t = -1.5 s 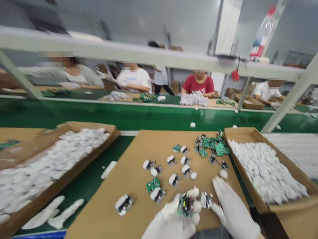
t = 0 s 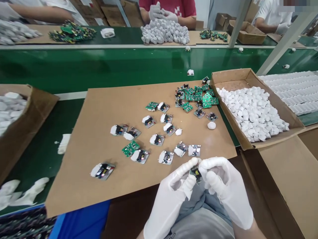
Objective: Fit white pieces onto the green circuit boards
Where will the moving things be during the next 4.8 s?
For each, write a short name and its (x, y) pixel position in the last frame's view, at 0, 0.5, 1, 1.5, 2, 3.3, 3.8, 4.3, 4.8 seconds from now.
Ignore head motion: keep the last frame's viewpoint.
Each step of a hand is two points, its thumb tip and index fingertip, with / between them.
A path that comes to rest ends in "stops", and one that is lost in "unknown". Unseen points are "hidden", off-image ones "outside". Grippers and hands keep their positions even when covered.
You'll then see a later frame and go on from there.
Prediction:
green circuit board: (196, 173) (197, 177) (197, 179) (193, 179) (194, 183) (194, 197) (201, 197) (201, 200) (203, 199)
white putty piece: (203, 169) hidden hidden hidden hidden (198, 199) (200, 197) (202, 199) (205, 201)
left hand: (196, 172)/(195, 161) (202, 178)/(198, 168) (203, 182)/(198, 169) (195, 180)/(196, 169) (198, 182)/(200, 198) (197, 193)/(194, 212) (198, 192)/(199, 213) (204, 195)/(206, 207) (205, 196)/(200, 219)
right hand: (201, 172)/(202, 171) (200, 170)/(205, 176) (202, 174)/(209, 186) (222, 221)/(198, 180) (200, 200)/(197, 176) (201, 230)/(197, 178) (213, 215)/(201, 167) (203, 199)/(189, 185) (199, 232)/(193, 167)

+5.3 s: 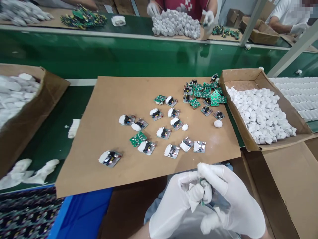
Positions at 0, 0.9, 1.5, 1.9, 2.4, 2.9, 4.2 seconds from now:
green circuit board: (205, 191) (200, 141) (198, 125) stops
green circuit board: (195, 104) (195, 104) (191, 106) (187, 108) (193, 162) (201, 172) (193, 165)
white putty piece: (207, 193) (198, 140) (195, 123) stops
white putty piece: (185, 127) hidden hidden hidden hidden (213, 170) (214, 141)
left hand: (215, 192)/(206, 205) (176, 99)/(178, 88) (191, 104)/(203, 104) (194, 115)/(199, 98) (185, 155)/(199, 149) (195, 160)/(206, 152) (187, 155)/(196, 152)
right hand: (197, 227)/(195, 165) (184, 128)/(184, 127) (219, 158)/(219, 142) (217, 160)/(216, 143) (230, 158)/(220, 147) (213, 174)/(209, 158) (216, 144)/(211, 139)

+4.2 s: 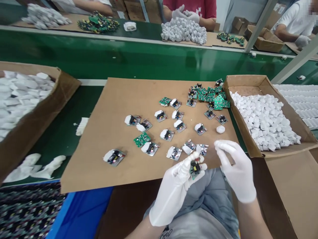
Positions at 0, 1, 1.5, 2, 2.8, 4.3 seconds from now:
green circuit board: (195, 169) (202, 185) (197, 187) (198, 190) (205, 195) (200, 198)
white putty piece: (217, 146) hidden hidden hidden (207, 194) (202, 194)
left hand: (190, 158)/(198, 155) (202, 177)/(201, 166) (195, 174)/(199, 166) (195, 176)/(202, 171) unknown
right hand: (218, 149)/(213, 143) (209, 185)/(202, 175) unknown

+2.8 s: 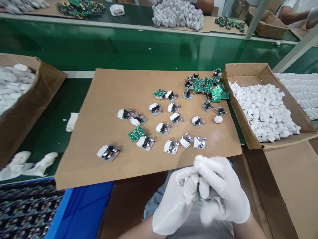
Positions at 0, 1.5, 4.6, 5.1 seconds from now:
green circuit board: (201, 189) (196, 190) (188, 111) (188, 111)
white putty piece: (204, 188) (198, 187) (186, 109) (186, 109)
right hand: (202, 229)/(200, 163) (197, 203)/(189, 161) (244, 115)/(240, 115) (221, 148)/(214, 138)

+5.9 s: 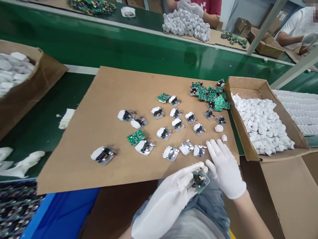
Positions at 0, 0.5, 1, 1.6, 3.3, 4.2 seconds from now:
green circuit board: (200, 180) (197, 179) (192, 175) (191, 170) (203, 188) (206, 204)
white putty piece: hidden hidden (210, 152) (216, 156) (206, 194) hidden
left hand: (197, 176)/(205, 168) (189, 183)/(193, 161) (190, 179)/(190, 159) (192, 172)/(189, 157) (211, 195)/(201, 175) (216, 215)/(206, 192)
right hand: (209, 162)/(208, 145) (216, 163)/(210, 148) (217, 154)/(209, 150) (219, 157)/(214, 153) (233, 202)/(207, 176) outside/(205, 191)

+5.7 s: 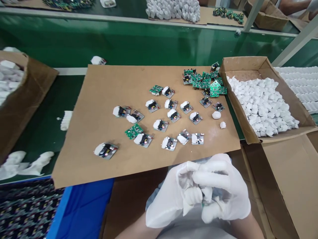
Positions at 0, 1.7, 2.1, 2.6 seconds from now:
green circuit board: (207, 194) (205, 184) (213, 148) (210, 130)
white putty piece: (207, 193) (200, 183) (211, 148) (207, 129)
left hand: (211, 195)/(203, 190) (208, 181)/(207, 182) (183, 156)/(191, 148) (190, 82)/(188, 69)
right hand: (198, 222)/(192, 176) (186, 214)/(182, 166) (210, 152)/(219, 128) (229, 128)/(229, 112)

